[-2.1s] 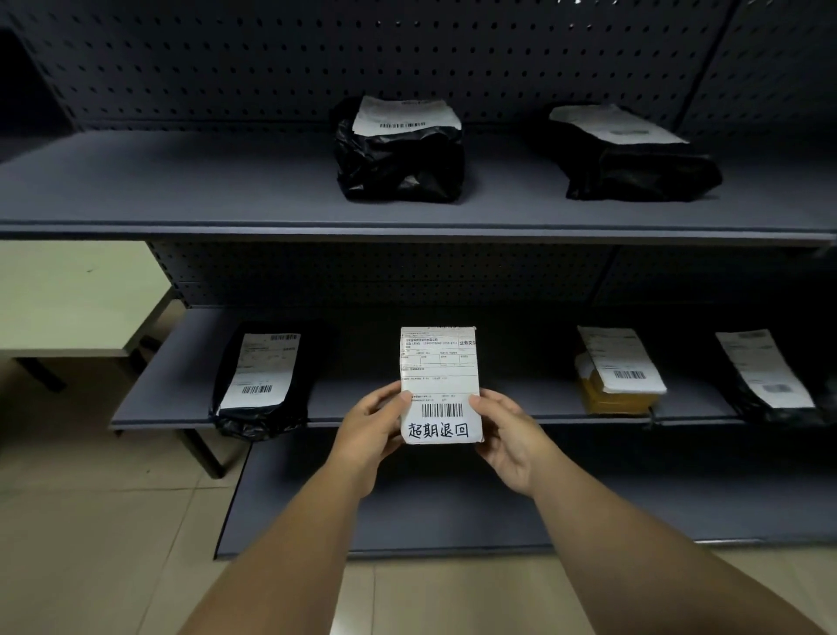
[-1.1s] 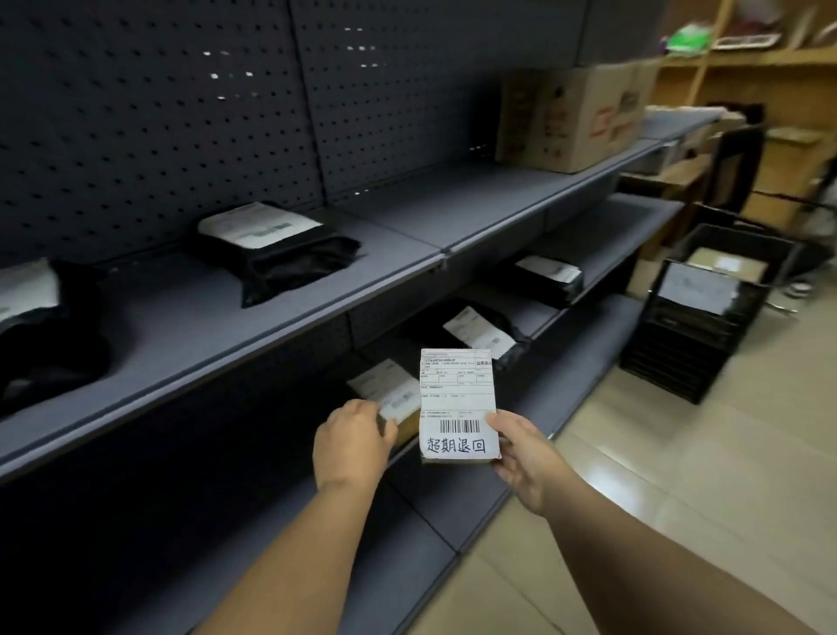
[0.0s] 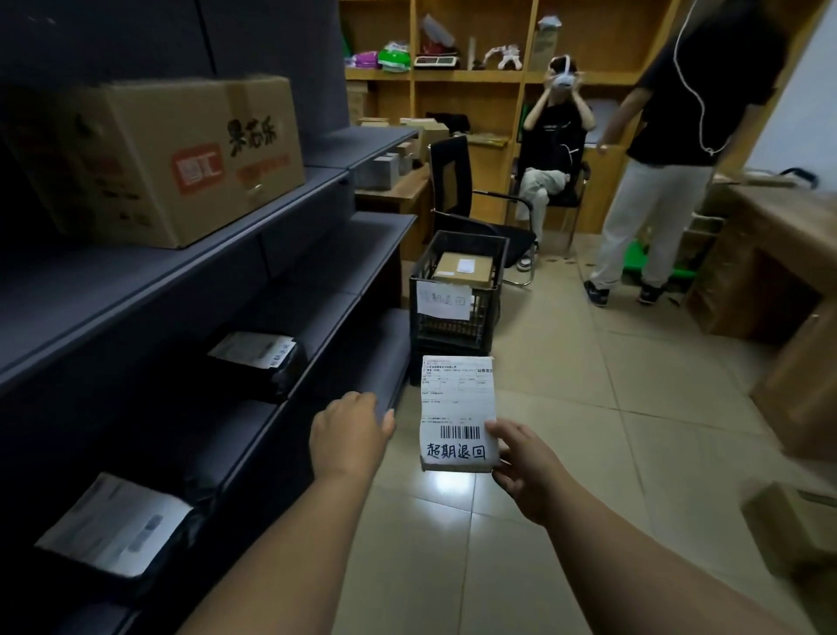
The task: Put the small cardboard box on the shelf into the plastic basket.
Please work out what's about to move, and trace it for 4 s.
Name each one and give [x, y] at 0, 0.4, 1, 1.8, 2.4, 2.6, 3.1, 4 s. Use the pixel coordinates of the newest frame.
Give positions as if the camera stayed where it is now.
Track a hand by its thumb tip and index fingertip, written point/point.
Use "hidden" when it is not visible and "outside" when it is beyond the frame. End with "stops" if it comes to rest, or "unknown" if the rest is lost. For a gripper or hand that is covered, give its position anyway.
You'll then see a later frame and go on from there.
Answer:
small cardboard box with handwritten white label: [458, 412] [480, 353] [468, 257] [489, 217] [484, 210] [477, 208] [462, 221] [452, 252]
left hand: [387, 404]/[372, 400] [423, 340]/[410, 340] [429, 254]/[421, 257] [464, 219]/[457, 224] [459, 210]/[454, 214] [456, 206]/[453, 213] [450, 220]/[452, 224] [442, 251]/[444, 256]
right hand: [482, 428]/[482, 426] [499, 364]/[499, 365] [480, 265]/[481, 266] [499, 220]/[499, 223] [493, 213]/[493, 217] [485, 211]/[485, 214] [469, 224]/[470, 228] [459, 256]/[457, 257]

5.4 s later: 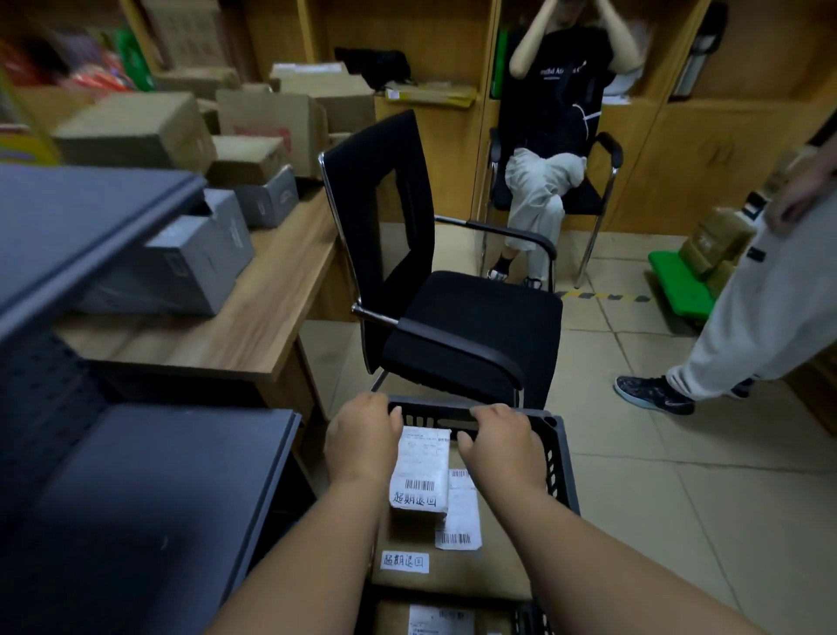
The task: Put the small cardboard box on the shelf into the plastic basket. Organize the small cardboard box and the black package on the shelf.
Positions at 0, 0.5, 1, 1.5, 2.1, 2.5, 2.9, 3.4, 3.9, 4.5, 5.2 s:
left hand: [393, 398]/[387, 411] [364, 420]/[345, 431] unknown
right hand: [465, 423]/[473, 401] [477, 413]/[474, 381] outside unknown

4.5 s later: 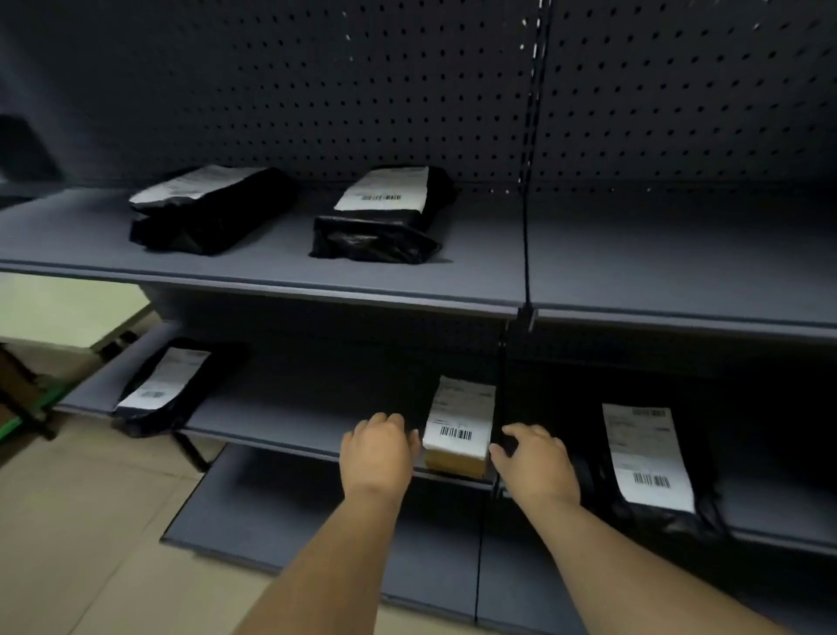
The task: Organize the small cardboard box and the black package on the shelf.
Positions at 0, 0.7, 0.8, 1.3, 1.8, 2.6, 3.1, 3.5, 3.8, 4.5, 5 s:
left hand: [412, 420]/[400, 424] [428, 400]/[431, 419] [429, 399]/[435, 419] [427, 409]/[427, 409] [419, 437]/[422, 423] [428, 413]/[428, 413] [434, 413]/[428, 416] [433, 416]/[428, 420] [434, 414]/[426, 419] [476, 416]/[460, 409] [591, 440]/[570, 432]
right hand: [494, 434]/[503, 418] [483, 424]/[481, 436] [485, 424]/[479, 438] [481, 425]/[483, 427] [479, 453]/[483, 439] [482, 430]/[485, 432] [478, 425]/[483, 431] [479, 428]/[480, 435] [480, 427]/[481, 436] [536, 435]/[543, 414] [663, 463]/[666, 439]

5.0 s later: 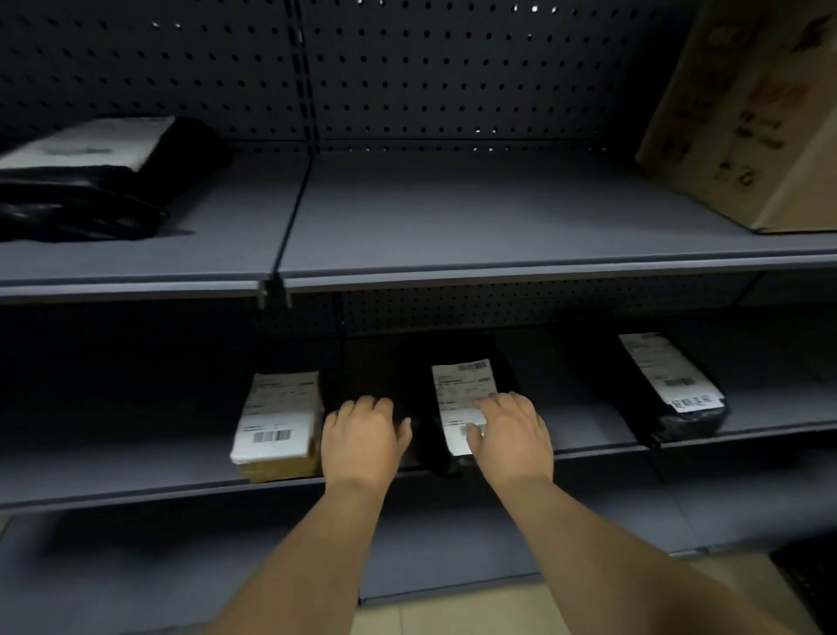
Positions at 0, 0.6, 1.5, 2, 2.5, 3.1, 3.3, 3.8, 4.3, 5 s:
black plastic package with printed label: [467, 406] [467, 406] [466, 410] [465, 408] [476, 420] [502, 427] [501, 424] [479, 420] stops
left hand: [404, 411]/[389, 407] [478, 423]/[455, 419] [432, 401]/[427, 407] [432, 406]/[410, 405] [437, 426]/[442, 417] [461, 437]/[465, 423] [460, 434]/[464, 420] [439, 416]/[442, 413] [434, 415]/[435, 418] [428, 412]/[410, 408]
right hand: [471, 417]/[475, 394] [551, 418]/[549, 395] [493, 397]/[485, 410] [489, 402]/[487, 410] [505, 422]/[500, 415] [532, 437]/[529, 424] [531, 434]/[527, 422] [505, 420]/[504, 415] [492, 422]/[493, 418] [518, 395]/[529, 389]

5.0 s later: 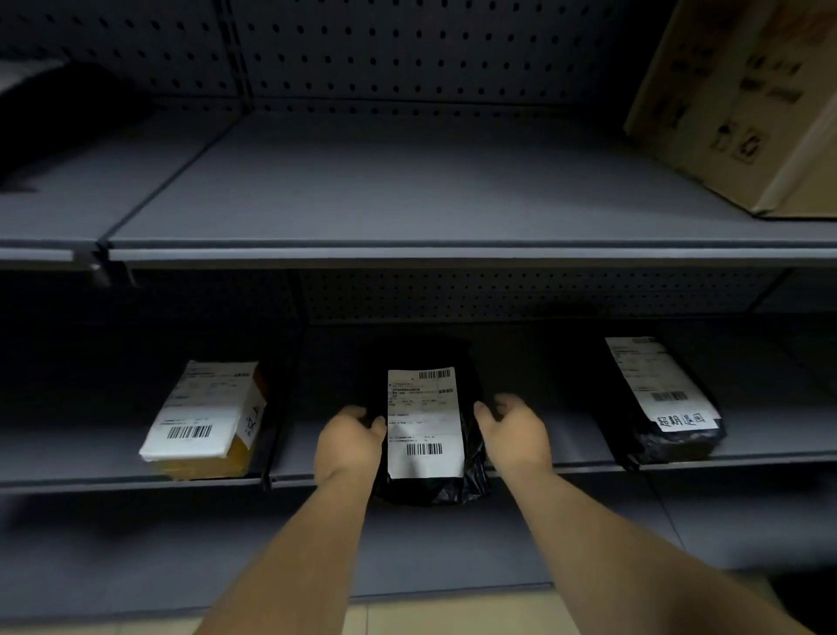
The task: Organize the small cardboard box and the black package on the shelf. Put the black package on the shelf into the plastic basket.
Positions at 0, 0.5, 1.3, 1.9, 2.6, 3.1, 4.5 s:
black plastic package with handwritten label: [660, 394] [660, 394] [660, 394] [660, 394] [660, 394] [660, 394] [763, 437]
left hand: [376, 413]/[360, 407] [409, 411]/[394, 405] [589, 447]/[561, 444] [669, 459]/[634, 452] [623, 400]/[597, 407] [603, 381]/[582, 394] [705, 447]/[694, 424]
right hand: [478, 400]/[495, 394] [483, 417]/[486, 390] [675, 450]/[668, 418] [770, 463]/[761, 433] [718, 398]/[707, 406] [701, 370]/[662, 387] [796, 443]/[754, 430]

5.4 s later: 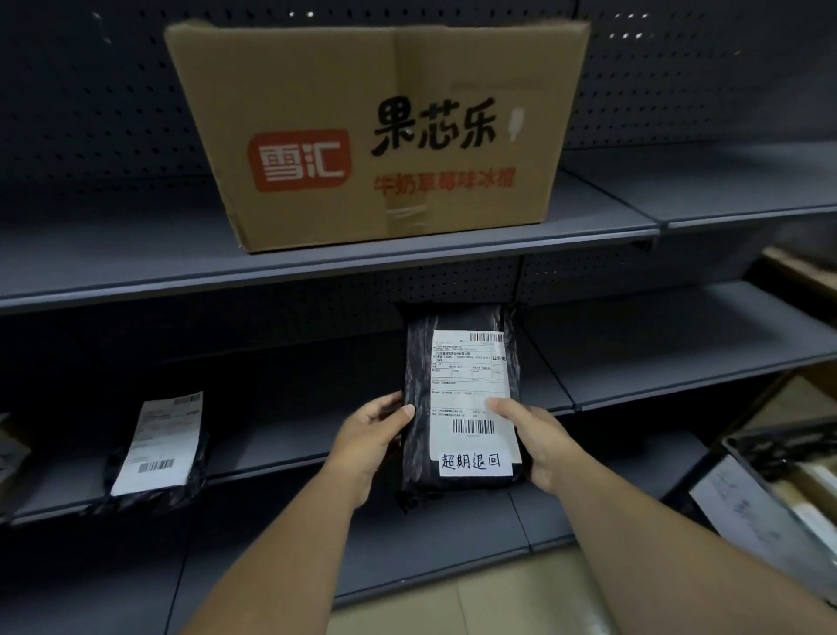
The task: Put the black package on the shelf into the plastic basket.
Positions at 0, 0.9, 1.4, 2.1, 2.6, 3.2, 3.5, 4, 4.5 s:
black plastic package with handwritten label: [463, 399] [698, 453] outside outside outside outside outside outside outside
left hand: [413, 408]/[409, 392] [616, 371]/[606, 354] [768, 410]/[736, 399] outside outside outside outside outside outside
right hand: [481, 402]/[484, 410] [727, 469]/[711, 476] outside outside outside outside outside outside outside

